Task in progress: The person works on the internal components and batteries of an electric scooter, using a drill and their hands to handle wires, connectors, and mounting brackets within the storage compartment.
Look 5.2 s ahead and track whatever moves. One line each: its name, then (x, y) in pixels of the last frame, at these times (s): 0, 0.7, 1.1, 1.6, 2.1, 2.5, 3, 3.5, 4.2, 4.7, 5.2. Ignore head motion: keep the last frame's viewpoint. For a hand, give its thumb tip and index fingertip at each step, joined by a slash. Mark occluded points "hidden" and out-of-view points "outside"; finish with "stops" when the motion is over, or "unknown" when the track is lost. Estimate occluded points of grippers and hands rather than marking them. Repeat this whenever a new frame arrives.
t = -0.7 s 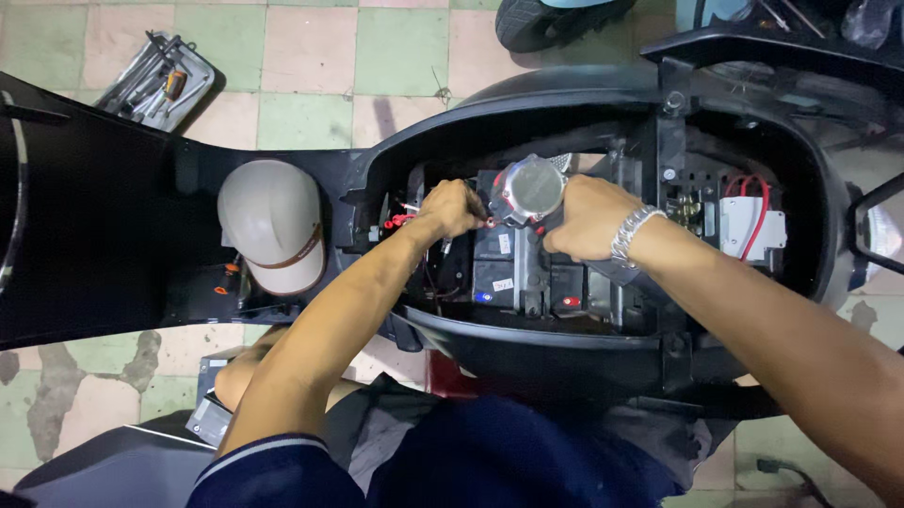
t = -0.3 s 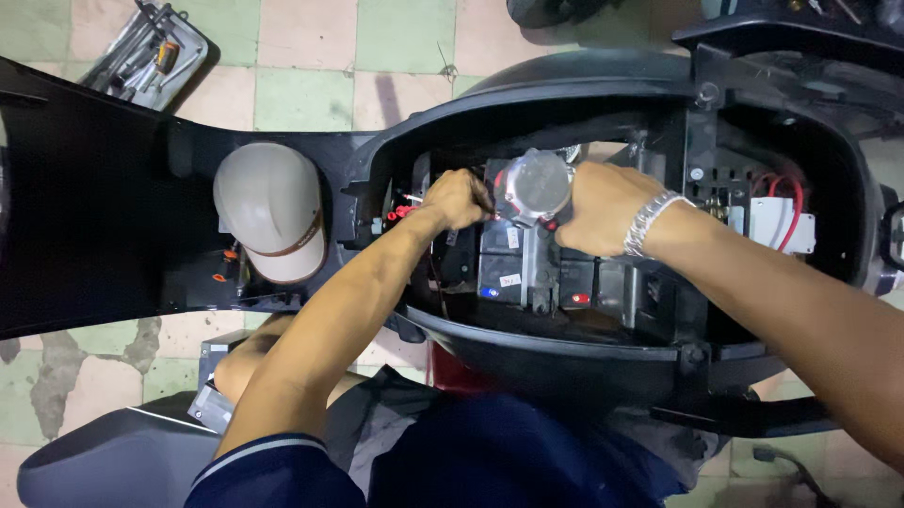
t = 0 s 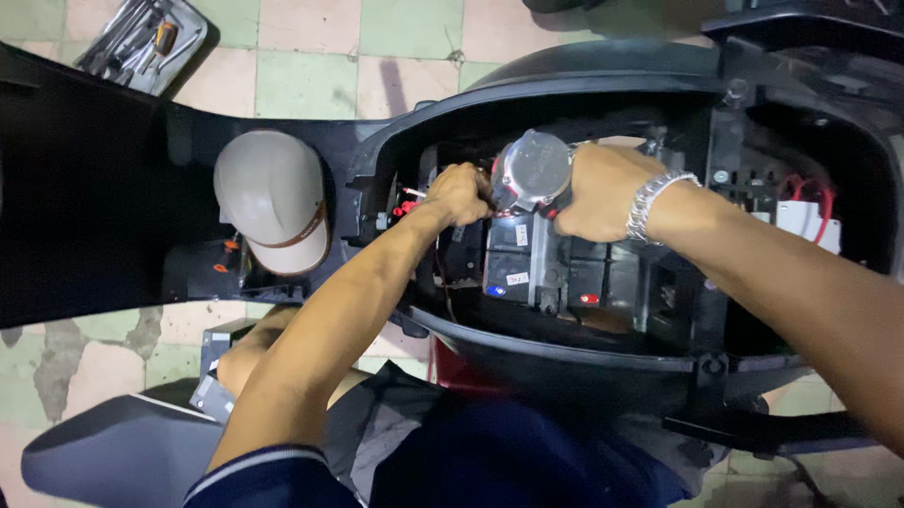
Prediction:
grey and red cordless drill: (538, 174) (536, 174) (534, 174) (532, 171) (527, 190) (532, 178) (624, 165) (606, 184) (571, 191) stops
battery wire with red connector: (496, 213) (496, 209) (496, 212) (492, 209) (502, 210) (512, 211) (527, 212) (505, 204) (509, 218) stops
left hand: (490, 211)/(491, 196) (495, 214)/(490, 200) (497, 214)/(491, 201) (496, 213)/(489, 201) (490, 208)/(481, 198) (486, 207)/(481, 193) (463, 264)/(477, 251) (473, 277)/(475, 258) (494, 223)/(495, 208) stops
right hand: (568, 222)/(584, 201) (567, 222)/(589, 203) (570, 220)/(592, 201) (569, 219)/(591, 204) (576, 220)/(584, 197) (590, 210)/(580, 183) (601, 238)/(596, 225) (585, 241)/(608, 246) (567, 243)/(598, 234) stops

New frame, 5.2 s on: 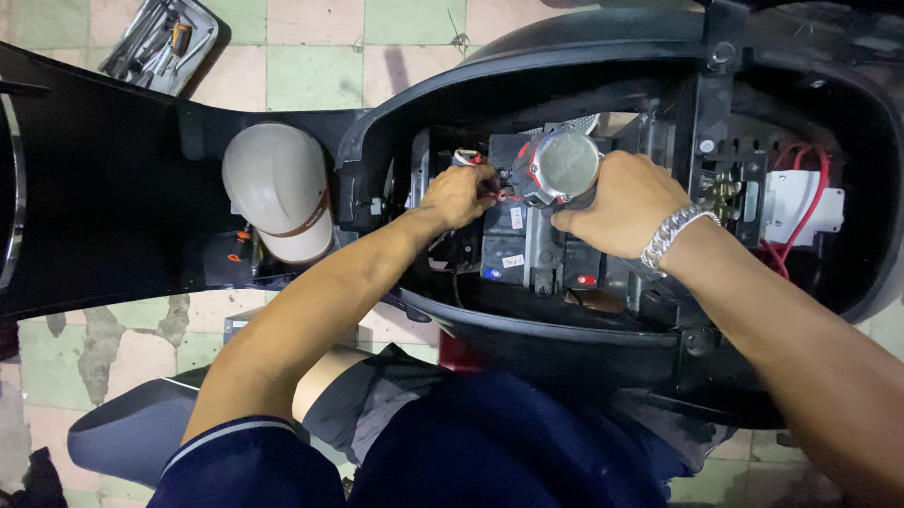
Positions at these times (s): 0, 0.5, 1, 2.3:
grey and red cordless drill: (562, 169) (522, 154) (525, 145) (527, 142)
right hand: (559, 225)/(593, 210) (562, 193)/(577, 170) (576, 186)/(586, 167) (584, 171)/(599, 156)

